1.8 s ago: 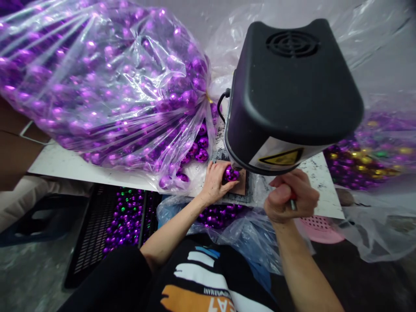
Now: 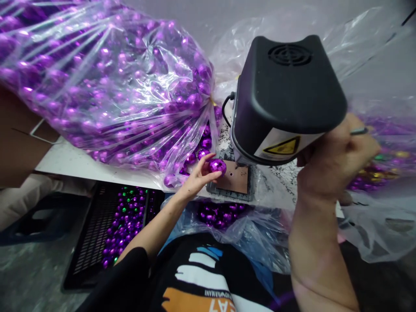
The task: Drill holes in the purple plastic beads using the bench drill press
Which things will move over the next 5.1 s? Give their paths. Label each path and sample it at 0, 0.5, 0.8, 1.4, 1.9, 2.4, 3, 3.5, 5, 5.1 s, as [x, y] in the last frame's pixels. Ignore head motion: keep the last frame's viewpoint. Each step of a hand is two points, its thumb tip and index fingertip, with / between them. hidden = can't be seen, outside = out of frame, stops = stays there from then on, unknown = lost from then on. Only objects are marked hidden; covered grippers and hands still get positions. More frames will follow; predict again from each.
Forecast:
drill press lever with red grip: [344, 133] [344, 110] [346, 109] [351, 117] [298, 187] [299, 188] [288, 188] [336, 160] [340, 153] [340, 153]
purple plastic bead: [218, 166] [224, 169] [232, 171] [234, 172] [234, 174] [234, 173] [234, 173] [233, 173] hidden hidden
purple plastic bead: [203, 155] [203, 155] [203, 155] [203, 155] [203, 155] [203, 155] [203, 155] [203, 155] [229, 169] [231, 172]
left hand: [219, 170]/[215, 154] [230, 174]/[223, 161] [238, 177]/[232, 162] [239, 180]/[235, 165] [239, 180]/[235, 166] [239, 180]/[237, 168] [239, 180]/[237, 168] [238, 180]/[233, 165] [234, 177]/[230, 163] [234, 180]/[232, 164]
right hand: [335, 111]/[303, 136] [332, 94]/[310, 124] [332, 93]/[309, 124] [335, 102]/[312, 132] [285, 177]/[279, 170] [284, 173]/[277, 171] [273, 177]/[269, 172] [328, 139]/[293, 154] [328, 127]/[296, 149] [327, 126]/[296, 149]

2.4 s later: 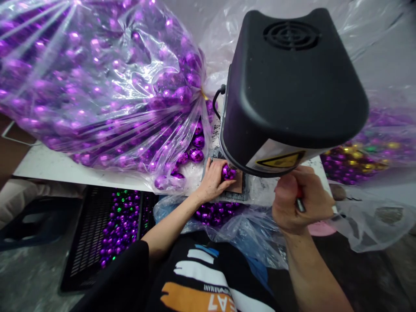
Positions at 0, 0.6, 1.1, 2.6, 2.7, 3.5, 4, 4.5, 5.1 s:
drill press lever with red grip: [297, 195] [285, 193] [341, 167] [346, 161] [346, 161] [309, 191] [288, 193] [280, 191] [357, 151]
purple plastic bead: [196, 156] [196, 156] [196, 156] [223, 169] [226, 171] [229, 172] [229, 172] [229, 172] [214, 203]
left hand: [234, 179]/[232, 167] [234, 179]/[232, 166] [233, 180]/[227, 164] [228, 177]/[224, 162] [229, 179]/[227, 163] [234, 179]/[229, 164] [234, 179]/[229, 166] [235, 180]/[229, 167] [219, 210]/[217, 185]
right hand: [281, 177]/[273, 175] [269, 180]/[264, 175] [334, 144]/[291, 157] [335, 130]/[295, 152] [334, 129]/[294, 153] [293, 172]/[279, 172] [279, 181]/[267, 182] [272, 182]/[264, 183] [332, 120]/[297, 147]

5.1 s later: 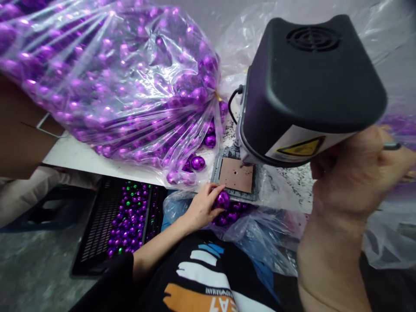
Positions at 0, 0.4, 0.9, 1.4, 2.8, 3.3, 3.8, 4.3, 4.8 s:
drill press lever with red grip: [377, 146] [376, 147] [381, 108] [382, 104] [301, 187] [282, 182] [342, 170] stops
purple plastic bead: [198, 163] [199, 161] [229, 168] [235, 168] [241, 168] [241, 168] [235, 180] hidden hidden
left hand: [227, 207]/[226, 183] [202, 166]/[202, 155] [225, 168]/[226, 165] [236, 174]/[233, 162] [242, 178]/[240, 164] [244, 177]/[240, 166] [238, 189]/[235, 171] [183, 173]/[162, 162] [181, 164]/[165, 154]
right hand: [351, 116]/[314, 143] [359, 118]/[314, 142] [369, 88]/[317, 124] [364, 85]/[316, 118] [298, 178]/[286, 175] [287, 179]/[278, 175] [353, 149]/[307, 156] [343, 148]/[306, 156] [348, 148]/[308, 157]

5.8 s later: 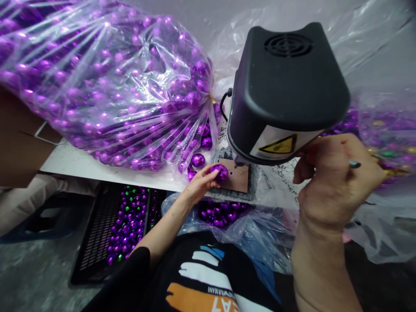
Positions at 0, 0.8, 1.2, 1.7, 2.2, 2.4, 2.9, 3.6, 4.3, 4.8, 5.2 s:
drill press lever with red grip: [335, 159] [337, 155] [335, 156] [339, 147] [337, 146] [340, 148] [301, 184] [291, 187] [328, 163] stops
purple plastic bead: [220, 173] [234, 170] [222, 164] [226, 166] [233, 171] [234, 171] [235, 171] [234, 172] [230, 174] hidden hidden
left hand: [219, 172]/[220, 165] [241, 177]/[233, 162] [225, 166]/[223, 157] [227, 165]/[224, 159] [238, 177]/[234, 164] [238, 177]/[234, 164] [239, 177]/[236, 164] [238, 178]/[236, 166] [235, 180]/[229, 165] [204, 171]/[211, 164] [209, 161]/[207, 147]
right hand: [327, 137]/[299, 152] [326, 134]/[304, 149] [329, 135]/[305, 150] [337, 128]/[306, 145] [336, 128]/[305, 146] [333, 130]/[307, 149] [290, 178]/[283, 171] [281, 182]/[274, 175] [325, 146]/[298, 156] [322, 142]/[300, 155] [318, 144]/[300, 155]

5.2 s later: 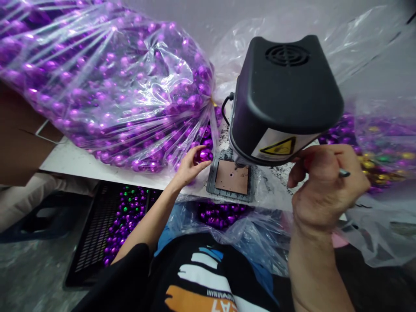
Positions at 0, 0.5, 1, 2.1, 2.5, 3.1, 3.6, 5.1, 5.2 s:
drill press lever with red grip: [324, 166] [330, 160] [329, 159] [296, 187] [291, 187] [313, 172] [326, 168] [330, 160] [332, 160]
purple plastic bead: [205, 156] [220, 172] [230, 171] [236, 173] [235, 173] [236, 173] [228, 213] hidden hidden
purple plastic bead: [192, 178] [192, 178] [192, 178] [192, 178] [192, 178] [192, 178] [192, 178] [224, 171] [223, 169]
left hand: [211, 163]/[208, 149] [227, 176]/[224, 166] [234, 178]/[231, 164] [241, 177]/[234, 166] [241, 177]/[235, 166] [240, 177]/[234, 165] [223, 213]/[217, 190] [223, 166]/[223, 166] [224, 167]/[222, 163]
right hand: [317, 147]/[299, 158] [323, 141]/[302, 155] [326, 142]/[302, 156] [289, 180]/[281, 173] [285, 182]/[275, 176] [307, 167]/[291, 161] [322, 148]/[299, 156] [326, 141]/[301, 153] [326, 141]/[301, 153]

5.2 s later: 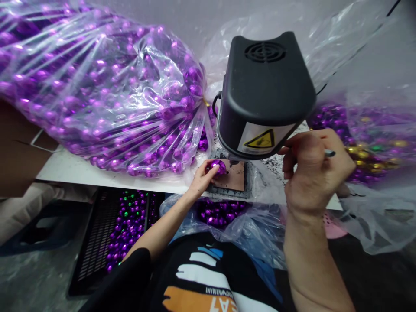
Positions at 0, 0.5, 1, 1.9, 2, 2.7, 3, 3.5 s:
drill press lever with red grip: [314, 150] [320, 128] [320, 127] [288, 179] [290, 179] [279, 182] [278, 182] [313, 149]
purple plastic bead: [218, 167] [228, 170] [230, 171] [230, 171] [230, 172] [230, 172] [231, 171] [227, 174]
left hand: [219, 165]/[217, 162] [232, 176]/[227, 162] [235, 178]/[229, 162] [236, 178]/[231, 164] [235, 178]/[231, 166] [236, 178]/[231, 169] [236, 178]/[231, 164] [234, 180]/[229, 164]
right hand: [306, 133]/[287, 146] [319, 113]/[292, 136] [312, 112]/[288, 132] [277, 173]/[269, 169] [277, 173]/[269, 169] [266, 177]/[264, 173] [270, 176]/[266, 170] [307, 129]/[286, 143]

